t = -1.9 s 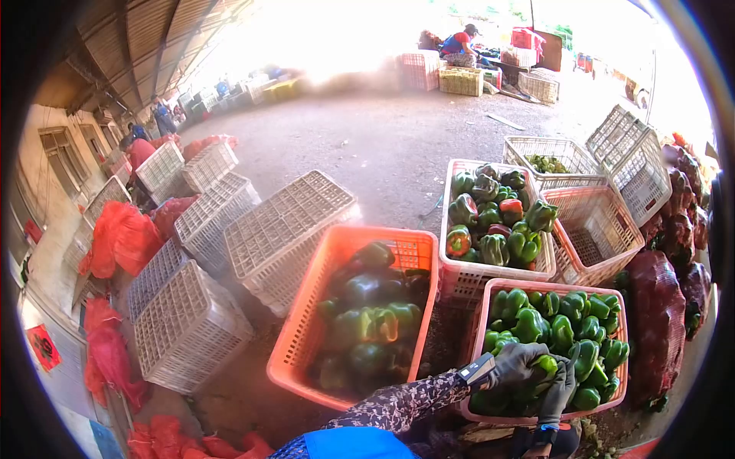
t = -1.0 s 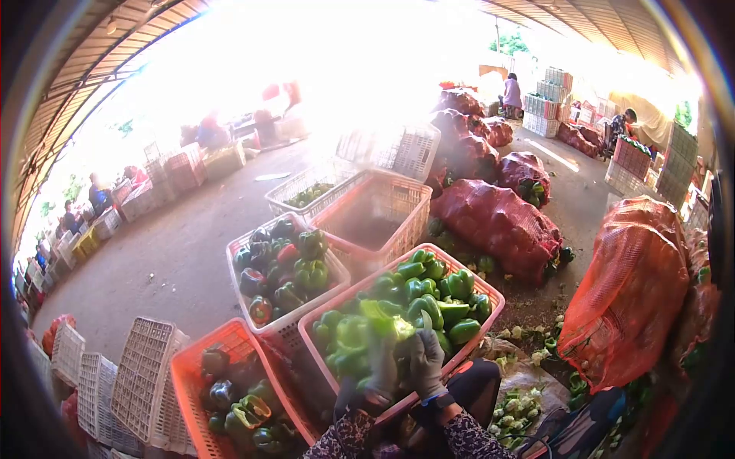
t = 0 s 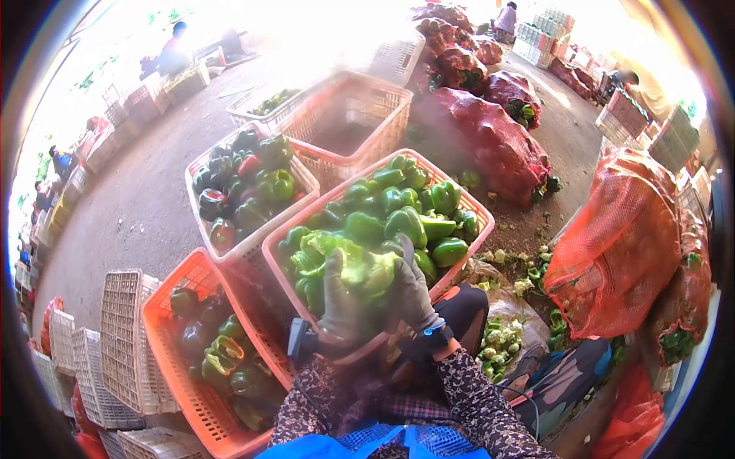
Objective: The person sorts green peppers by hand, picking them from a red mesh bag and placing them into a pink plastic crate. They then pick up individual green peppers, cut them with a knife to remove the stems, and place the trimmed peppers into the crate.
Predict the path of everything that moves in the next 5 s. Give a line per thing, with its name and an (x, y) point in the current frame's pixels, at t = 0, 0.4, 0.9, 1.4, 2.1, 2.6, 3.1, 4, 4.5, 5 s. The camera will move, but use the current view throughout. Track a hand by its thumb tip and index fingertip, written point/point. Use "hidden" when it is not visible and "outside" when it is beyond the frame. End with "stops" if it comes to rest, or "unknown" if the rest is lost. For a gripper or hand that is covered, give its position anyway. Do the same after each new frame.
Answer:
small knife: (407, 251) (415, 253) (401, 262) (531, 248) (594, 338) hidden hidden (563, 278) hidden hidden
green bell pepper: (363, 267) (387, 265) (380, 280) hidden hidden hidden hidden hidden hidden hidden
split green pepper: hidden hidden hidden hidden hidden hidden hidden (544, 275) (449, 215) hidden
left hand: (331, 251)/(355, 246) (402, 277)/(391, 256) (386, 276)/(386, 280) (317, 235)/(306, 224) (334, 242)/(325, 211) (546, 294)/(546, 284) (541, 334)/(536, 333) (534, 273)/(536, 276) (453, 207)/(442, 194) (528, 263)/(529, 260)
right hand: (399, 258)/(391, 242) (404, 259)/(406, 241) (396, 272)/(390, 256) (523, 255)/(504, 239) (588, 346)/(587, 343) (566, 345)/(568, 331) (552, 337)/(556, 329) (542, 298)/(547, 280) (531, 310)/(526, 304) (553, 311)/(563, 305)

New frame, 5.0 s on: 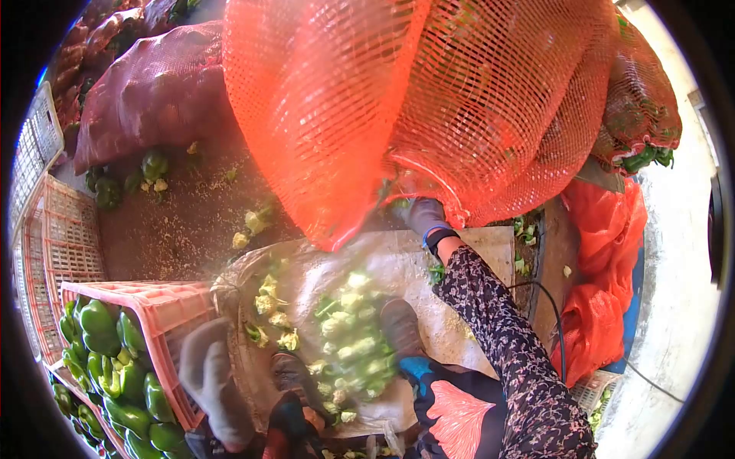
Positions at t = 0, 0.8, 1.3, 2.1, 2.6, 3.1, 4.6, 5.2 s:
green bell pepper: (402, 210) (194, 313) (135, 432) hidden hidden hidden hidden hidden
left hand: (218, 347)/(221, 327) (177, 324)/(182, 294) (134, 426)/(102, 413) unknown
right hand: (393, 214)/(405, 188) (373, 189)/(380, 187) (378, 299)/(383, 306) unknown

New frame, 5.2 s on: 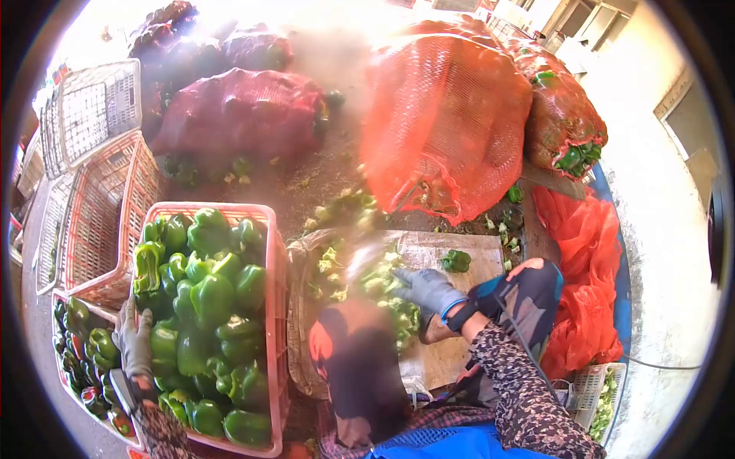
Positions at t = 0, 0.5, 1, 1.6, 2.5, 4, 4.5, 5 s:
small knife: hidden (358, 196) (366, 195) (375, 193) (298, 229) (483, 339) (219, 386) (215, 331)
green bell pepper: (456, 262) (456, 262) (456, 262) (456, 262) (456, 262) (341, 287) (195, 321) (213, 295)
left hand: (146, 317)/(128, 298) (154, 325)/(146, 312) (148, 327)/(144, 319) (155, 325)/(152, 319) (153, 327)/(147, 319) (468, 410)/(398, 352) outside/(151, 443) (161, 386)/(130, 374)
right hand: (394, 288)/(399, 269) (355, 205)/(362, 193) (363, 208)/(360, 207) (364, 204)/(374, 196) (310, 248)/(302, 228) (486, 370)/(465, 320) (210, 416)/(200, 407) (202, 352)/(195, 333)

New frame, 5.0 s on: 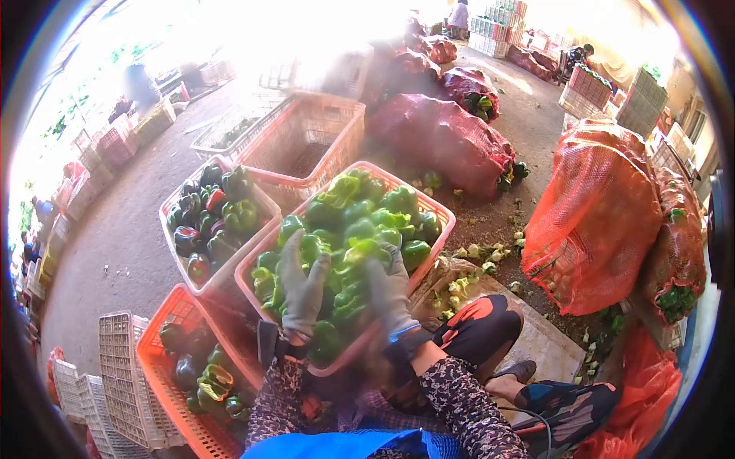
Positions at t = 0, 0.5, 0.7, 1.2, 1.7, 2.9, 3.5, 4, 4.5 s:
small knife: (389, 254) (491, 273) (537, 281) (635, 295) (598, 286) (661, 305) (682, 350) (601, 363) (615, 363)
large red mesh bag of peppers: (594, 216) (594, 216) (594, 216) (594, 216) (594, 216) (616, 213) (636, 237) (591, 246) (585, 235)
pale pepper core: hidden (273, 274) (309, 305) hidden hidden hidden hidden hidden hidden
left hand: (323, 253)/(303, 231) (267, 279)/(272, 269) (309, 311)/(307, 292) (380, 250)/(368, 220) (381, 239)/(367, 200) (636, 196)/(640, 206) (675, 262)/(670, 260) (555, 304)/(553, 304) (501, 338)/(494, 324)
right hand: (368, 259)/(371, 247) (354, 284)/(354, 253) (386, 265)/(384, 246) (629, 287)/(620, 272) (608, 277)/(597, 280) (660, 294)/(657, 292) (680, 344)/(680, 335) (597, 353)/(590, 358) (611, 358)/(606, 350)

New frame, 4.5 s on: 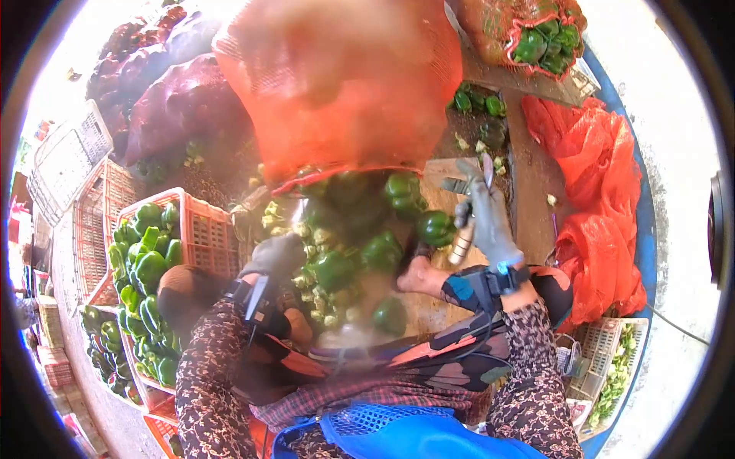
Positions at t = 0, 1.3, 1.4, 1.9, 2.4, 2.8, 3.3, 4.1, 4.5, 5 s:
small knife: (487, 177) (370, 328) (316, 362) hidden hidden hidden hidden (207, 388) (159, 339) hidden
green bell pepper: hidden (271, 324) (248, 332) (224, 381) (221, 369) (157, 372) (186, 380) (225, 416) (168, 384) (145, 375)
left hand: (307, 253)/(296, 240) (314, 360)/(211, 286) (295, 363)/(194, 302) (244, 413)/(180, 358) (178, 406)/(182, 359) (139, 396)/(141, 347) (203, 405)/(169, 360) (224, 437)/(227, 394) (154, 411)/(156, 373) (137, 394)/(138, 357)
right hand: (470, 177)/(458, 167) (355, 360)/(347, 340) (318, 389)/(319, 372) (267, 416)/(276, 399) (276, 383)/(275, 370) (245, 362)/(227, 337) (204, 406)/(180, 345) (214, 421)/(221, 397) (161, 371)/(169, 339) (155, 241)/(142, 210)

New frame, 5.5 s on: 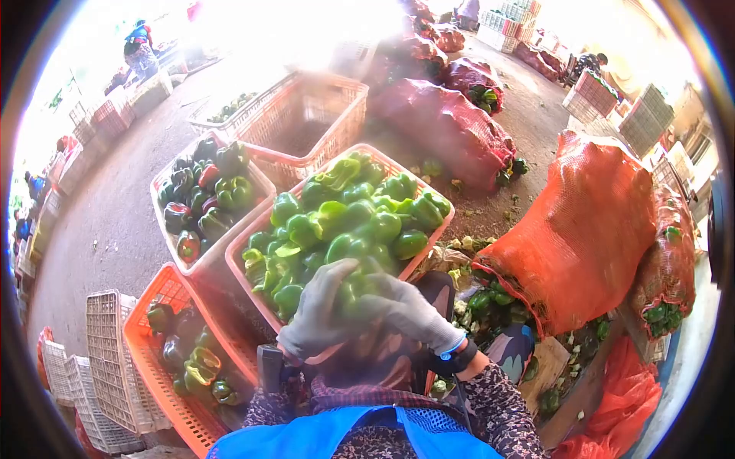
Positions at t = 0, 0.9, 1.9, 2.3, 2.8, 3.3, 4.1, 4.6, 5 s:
small knife: hidden hidden (527, 383) (510, 360) (496, 375) (494, 378) (549, 354) (466, 383) (384, 387)
green bell pepper: (356, 293) (312, 323) hidden hidden hidden hidden hidden hidden hidden
green bell pepper: hidden hidden (517, 355) (517, 355) (506, 371) (503, 364) (577, 355) (438, 371) (347, 386)
pale pepper core: hidden (386, 319) (520, 393) stops
left hand: (368, 324)/(353, 262) (292, 317)/(310, 293) (371, 288)/(376, 259) (376, 289)/(376, 261) (484, 321)/(486, 299) (502, 359)/(508, 344) (513, 387)/(532, 332) (397, 378)/(391, 317) (364, 383)/(305, 337)
right hand: (365, 299)/(356, 288) (386, 337)/(391, 311) (520, 380)/(527, 379) (495, 366)/(519, 357) (496, 369)/(496, 371) (489, 378)/(495, 372) (551, 366)/(532, 350) (459, 409)/(454, 395) (385, 398)/(382, 384)

